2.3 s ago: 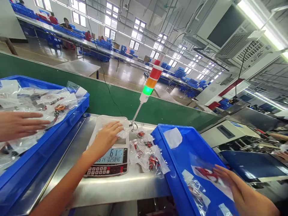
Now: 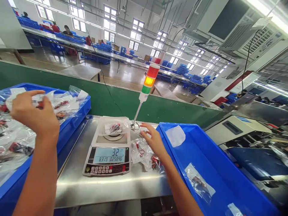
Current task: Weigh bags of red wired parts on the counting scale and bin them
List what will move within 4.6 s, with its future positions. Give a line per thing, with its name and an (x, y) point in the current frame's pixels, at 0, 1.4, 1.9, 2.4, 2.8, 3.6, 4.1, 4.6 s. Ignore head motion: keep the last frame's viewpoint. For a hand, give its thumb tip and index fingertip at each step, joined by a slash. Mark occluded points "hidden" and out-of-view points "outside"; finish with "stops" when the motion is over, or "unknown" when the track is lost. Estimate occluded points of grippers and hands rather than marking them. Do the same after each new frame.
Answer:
clear bag of red wired parts: (115, 128) (116, 114) hidden hidden hidden hidden hidden hidden
clear bag of red wired parts: (199, 184) (199, 184) (199, 184) (199, 184) (191, 172) (115, 128) stops
clear bag of red wired parts: (235, 211) (162, 147) (115, 128) (115, 128) (115, 128) (48, 104) hidden hidden
right hand: (141, 131)/(139, 127) (163, 151)/(165, 140) (144, 133)/(144, 127) (201, 212)/(202, 201) (189, 178)/(187, 172) (125, 130)/(115, 125) (190, 161)/(194, 159) unknown

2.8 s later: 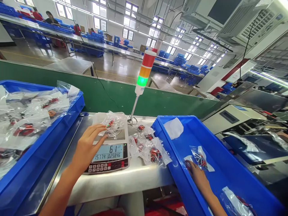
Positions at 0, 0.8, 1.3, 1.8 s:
clear bag of red wired parts: (189, 163) (109, 125) stops
clear bag of red wired parts: (111, 124) (27, 103) hidden hidden
left hand: (107, 135)/(107, 130) (16, 103)/(24, 95) (93, 120)/(95, 118) (113, 123)/(114, 122)
right hand: (186, 167)/(184, 162) (121, 126)/(110, 121) (188, 151)/(192, 149) unknown

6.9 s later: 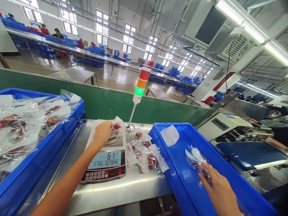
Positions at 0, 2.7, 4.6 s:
clear bag of red wired parts: hidden (203, 168) (112, 129)
clear bag of red wired parts: hidden (195, 185) (179, 152)
right hand: (200, 174)/(198, 166) (208, 173)/(201, 164) (180, 157)/(179, 147)

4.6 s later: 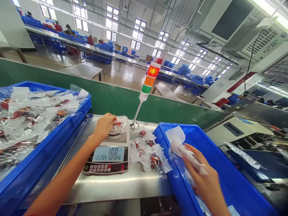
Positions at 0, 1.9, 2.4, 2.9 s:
clear bag of red wired parts: (185, 155) (99, 114) hidden hidden
clear bag of red wired parts: hidden (130, 128) (111, 128) (115, 128)
left hand: (114, 121)/(115, 122) (91, 110)/(94, 109) unknown
right hand: (186, 160)/(185, 149) (131, 134)/(132, 124) (170, 147)/(169, 141) (198, 190)/(194, 184)

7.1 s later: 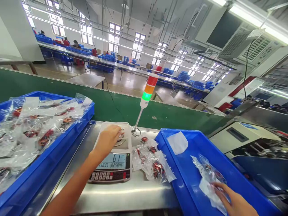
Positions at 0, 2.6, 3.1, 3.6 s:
clear bag of red wired parts: hidden (111, 130) (115, 132) (121, 129)
clear bag of red wired parts: hidden (208, 170) outside hidden

